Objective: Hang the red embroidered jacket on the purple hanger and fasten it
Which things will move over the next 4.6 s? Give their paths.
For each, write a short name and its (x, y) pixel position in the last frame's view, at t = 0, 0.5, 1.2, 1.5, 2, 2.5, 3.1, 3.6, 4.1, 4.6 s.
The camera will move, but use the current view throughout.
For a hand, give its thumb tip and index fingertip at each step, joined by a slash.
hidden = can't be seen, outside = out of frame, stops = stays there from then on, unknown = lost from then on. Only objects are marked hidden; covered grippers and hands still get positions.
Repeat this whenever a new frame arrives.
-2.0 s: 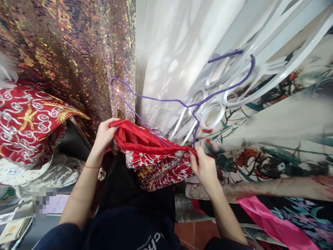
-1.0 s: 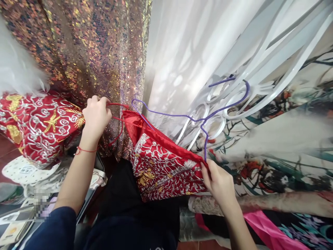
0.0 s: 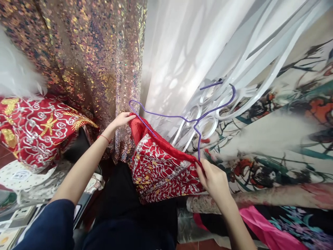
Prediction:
red embroidered skirt with drawstring: (162, 165) (168, 167) (174, 164) (173, 166) (172, 166) (168, 167) (166, 166) (176, 164) (175, 164) (174, 162)
left hand: (137, 116)/(134, 119) (140, 106)/(138, 111) (139, 112)/(141, 117) (143, 121)/(146, 114) (142, 109)/(138, 109) (140, 111)/(136, 112) (142, 114)/(137, 115) (147, 132)/(149, 124) (146, 122)/(144, 121) (126, 150)/(127, 150)
right hand: (198, 163)/(196, 163) (211, 168)/(210, 168) (228, 165)/(224, 161) (184, 164)/(190, 163) (173, 138)/(170, 140) (155, 129)/(142, 124) (149, 85)/(150, 80) (144, 153)/(142, 160) (136, 148)/(134, 152) (134, 154)/(131, 157)

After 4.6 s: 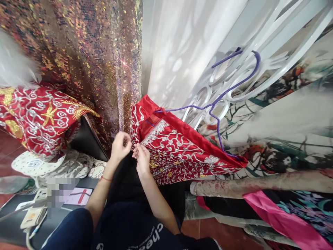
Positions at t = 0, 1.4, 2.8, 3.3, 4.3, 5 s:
red embroidered skirt with drawstring: (178, 149) (180, 150) (172, 141) (167, 141) (179, 147) (184, 147)
left hand: (130, 139)/(130, 139) (146, 146)/(145, 146) (128, 97)/(132, 98) (130, 108)/(131, 105) (143, 133)/(139, 133) (145, 137)/(143, 143)
right hand: (137, 142)/(135, 146) (144, 129)/(141, 131) (246, 129)/(244, 124) (168, 141)/(168, 133) (144, 135)/(140, 138) (149, 121)/(146, 119)

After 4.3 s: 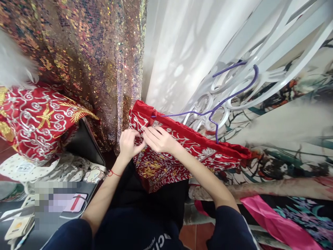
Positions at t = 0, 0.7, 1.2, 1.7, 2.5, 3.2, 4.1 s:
left hand: (143, 137)/(139, 137) (146, 141)/(143, 147) (145, 139)/(143, 143) unknown
right hand: (145, 139)/(140, 142) (151, 126)/(148, 124) (147, 107)/(146, 97) (126, 168)/(120, 168) (142, 143)/(144, 137) (147, 151)/(141, 150) (146, 149)/(139, 149)

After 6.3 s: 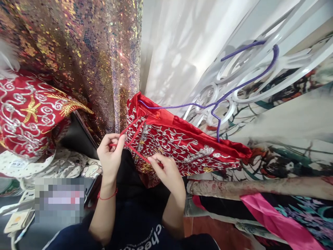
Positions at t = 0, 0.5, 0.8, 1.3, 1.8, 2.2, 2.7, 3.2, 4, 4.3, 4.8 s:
red embroidered skirt with drawstring: (181, 146) (183, 148) (181, 147) (181, 147) (181, 149) (174, 144) (180, 148) (185, 150) (186, 150) (186, 150) (188, 151)
left hand: (125, 136)/(122, 138) (127, 144)/(124, 146) (128, 147)/(125, 149) (126, 144)/(123, 145) (126, 136)/(124, 134) (121, 112)/(124, 116) (143, 123)/(144, 121) (138, 105)/(139, 105) (148, 131)/(141, 132) (152, 136)/(144, 133) (142, 111)/(140, 111)
right hand: (149, 157)/(151, 167) (143, 139)/(138, 138) (131, 142)/(125, 140) (150, 142)/(146, 136) (149, 141)/(143, 144) (175, 144)/(171, 141) (147, 127)/(143, 127) (166, 119)/(159, 120) (152, 125)/(143, 118) (148, 128)/(139, 125) (163, 120)/(156, 118)

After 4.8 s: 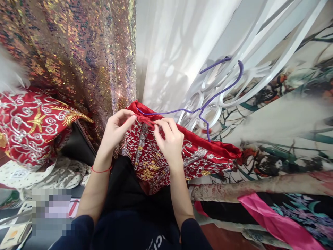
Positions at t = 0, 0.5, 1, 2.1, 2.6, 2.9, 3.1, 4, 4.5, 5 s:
red embroidered skirt with drawstring: (185, 154) (165, 153) (166, 152) (169, 151) (160, 161) stops
red and gold embroidered jacket: (33, 125) (33, 125) (33, 125) (33, 125) (33, 125) (28, 130) (10, 140) (72, 140) (69, 130) (96, 118)
left hand: (138, 118)/(136, 118) (125, 110)/(124, 110) (127, 111)/(126, 111) (139, 107)/(139, 104) unknown
right hand: (157, 125)/(151, 124) (164, 126)/(159, 125) (170, 129)/(164, 126) (223, 139)/(226, 138) (68, 148)/(63, 148) (16, 156)/(21, 159) (2, 146)/outside (65, 89)/(66, 93) (85, 117)/(89, 113) unknown

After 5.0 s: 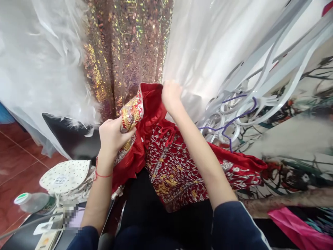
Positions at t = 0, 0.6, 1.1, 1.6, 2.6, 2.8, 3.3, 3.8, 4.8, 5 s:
red and gold embroidered jacket: (134, 132) (159, 134) (155, 142) (164, 149) (165, 152) (162, 143) (150, 136) (145, 141) (144, 141) (142, 138)
left hand: (133, 128)/(124, 130) (166, 123)/(170, 99) (181, 113)/(181, 112) (203, 121)/(197, 121) (195, 123)/(205, 113) (180, 117)/(188, 101) (168, 112)/(169, 105) unknown

